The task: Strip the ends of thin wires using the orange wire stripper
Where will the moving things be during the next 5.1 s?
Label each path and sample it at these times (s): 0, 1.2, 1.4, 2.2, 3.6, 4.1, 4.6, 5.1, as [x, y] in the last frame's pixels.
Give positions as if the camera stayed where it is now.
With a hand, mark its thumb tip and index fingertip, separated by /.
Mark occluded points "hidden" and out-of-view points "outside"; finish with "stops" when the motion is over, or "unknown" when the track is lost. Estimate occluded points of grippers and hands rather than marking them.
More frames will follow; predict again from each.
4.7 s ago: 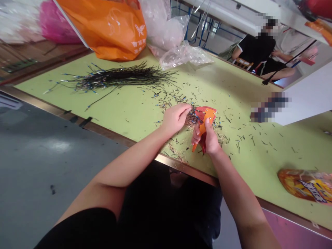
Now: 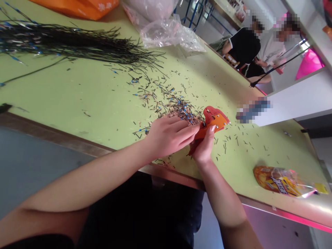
orange wire stripper: [213, 122] [196, 126] [197, 124] [196, 122] [206, 123] [209, 124] [209, 120] [194, 126]
left hand: [195, 129]/[197, 130] [180, 109]/[183, 109] [182, 110]/[184, 109] [180, 109]/[183, 108] [191, 126]/[187, 130] [192, 128]/[190, 131] [192, 128]/[189, 132] [181, 105]/[183, 107]
right hand: [211, 125]/[190, 131] [203, 121]/[185, 136] [203, 121]/[185, 136] [194, 121]/[185, 137] [208, 127]/[192, 117] [211, 127]/[195, 118] [206, 124]/[187, 134] [204, 120]/[183, 135]

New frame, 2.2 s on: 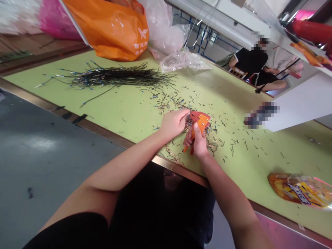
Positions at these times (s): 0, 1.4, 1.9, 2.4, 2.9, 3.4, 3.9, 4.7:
orange wire stripper: [199, 123] [208, 124] [211, 124] [211, 121] [197, 126] [199, 125] [198, 125] [199, 122]
left hand: [187, 114]/[190, 114] [195, 126]/[192, 130] [196, 127]/[194, 131] [195, 127]/[194, 132] [187, 111]/[190, 112] stops
right hand: [196, 121]/[191, 136] [209, 126]/[197, 120] [212, 127]/[199, 121] [208, 125]/[193, 135] [205, 120]/[189, 134] [208, 119]/[190, 132] [205, 120]/[189, 132] [199, 120]/[190, 135]

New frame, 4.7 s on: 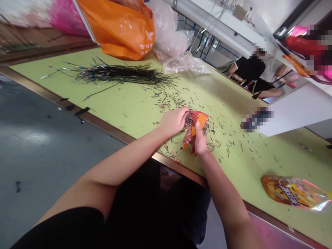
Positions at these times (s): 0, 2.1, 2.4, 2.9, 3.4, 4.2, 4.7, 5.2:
orange wire stripper: [198, 122] [210, 125] [211, 125] [211, 125] [209, 122] [193, 120] stops
left hand: [187, 112]/[188, 112] [193, 127]/[192, 130] [193, 129]/[194, 130] [194, 128]/[193, 131] [192, 122]/[192, 126] [190, 109]/[192, 118] [191, 108]/[185, 117] [193, 111]/[192, 116]
right hand: [198, 120]/[189, 134] [209, 127]/[192, 129] [209, 128]/[196, 127] [208, 127]/[197, 130] [214, 121]/[198, 132] [197, 124]/[182, 128] [182, 139]/[178, 125] [191, 140]/[181, 126]

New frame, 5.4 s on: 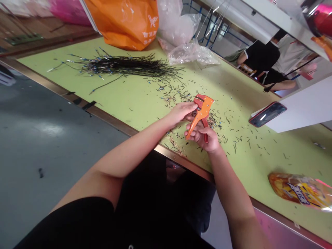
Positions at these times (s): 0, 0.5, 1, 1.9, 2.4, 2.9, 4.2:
orange wire stripper: [202, 113] [210, 111] [208, 111] [206, 111] stops
short thin wire piece: hidden [188, 97] [189, 96] [198, 100] [194, 102] stops
left hand: [199, 105]/[199, 110] [193, 99]/[189, 101] [191, 96]/[189, 99] [188, 101]/[195, 102] [190, 102]/[191, 104] [189, 103]/[191, 105] [188, 103]/[191, 107]
right hand: [198, 130]/[189, 120] [206, 123]/[201, 121] [205, 122]/[200, 128] [206, 125]/[197, 125] [201, 126]/[194, 126] [197, 127]/[195, 128] [196, 124]/[197, 130]

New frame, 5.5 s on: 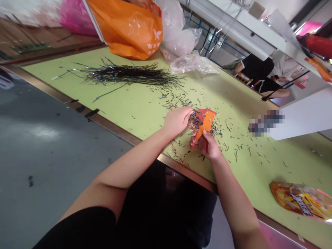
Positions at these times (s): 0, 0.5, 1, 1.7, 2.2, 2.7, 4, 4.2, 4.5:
orange wire stripper: [205, 123] [205, 123] [204, 122] [204, 124] [205, 124] [207, 124] [231, 123] [217, 123] [213, 122]
short thin wire piece: [195, 110] [195, 111] [194, 110] [195, 110] [195, 111] [196, 112] [190, 108] [200, 115] [201, 120]
left hand: [189, 112]/[192, 113] [189, 113]/[193, 114] [190, 113]/[193, 115] [188, 112]/[192, 113] [188, 113]/[193, 113] [188, 114]/[193, 114] [188, 108]/[190, 110] [196, 117]/[198, 115] [198, 121]/[199, 121]
right hand: [203, 130]/[195, 135] [204, 127]/[197, 139] [204, 128]/[195, 140] [203, 129]/[196, 129] [203, 130]/[196, 132] [201, 128]/[198, 135] [224, 125]/[218, 126] [218, 126]/[204, 126] [214, 126]/[200, 127]

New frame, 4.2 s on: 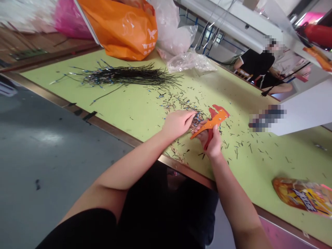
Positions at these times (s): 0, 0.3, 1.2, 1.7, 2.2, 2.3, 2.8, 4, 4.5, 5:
orange wire stripper: [214, 120] [211, 120] [212, 120] [212, 120] [212, 119] [211, 119] [206, 121] [203, 122] [203, 122] [224, 127]
left hand: [193, 115]/[196, 113] [195, 119]/[197, 119] [201, 125]/[202, 125] [200, 124]/[199, 125] [201, 125]/[199, 127] [201, 125]/[199, 128] [191, 111]/[193, 113] [189, 113]/[192, 114] [188, 115]/[190, 118] [174, 99]/[179, 103]
right hand: [215, 123]/[202, 124] [212, 124]/[198, 125] [212, 125]/[201, 124] [213, 126]/[199, 126] [212, 125]/[201, 133] [211, 125]/[202, 136] [215, 121]/[198, 131] [205, 123]/[196, 134] [197, 125]/[196, 136] [219, 128]/[210, 134]

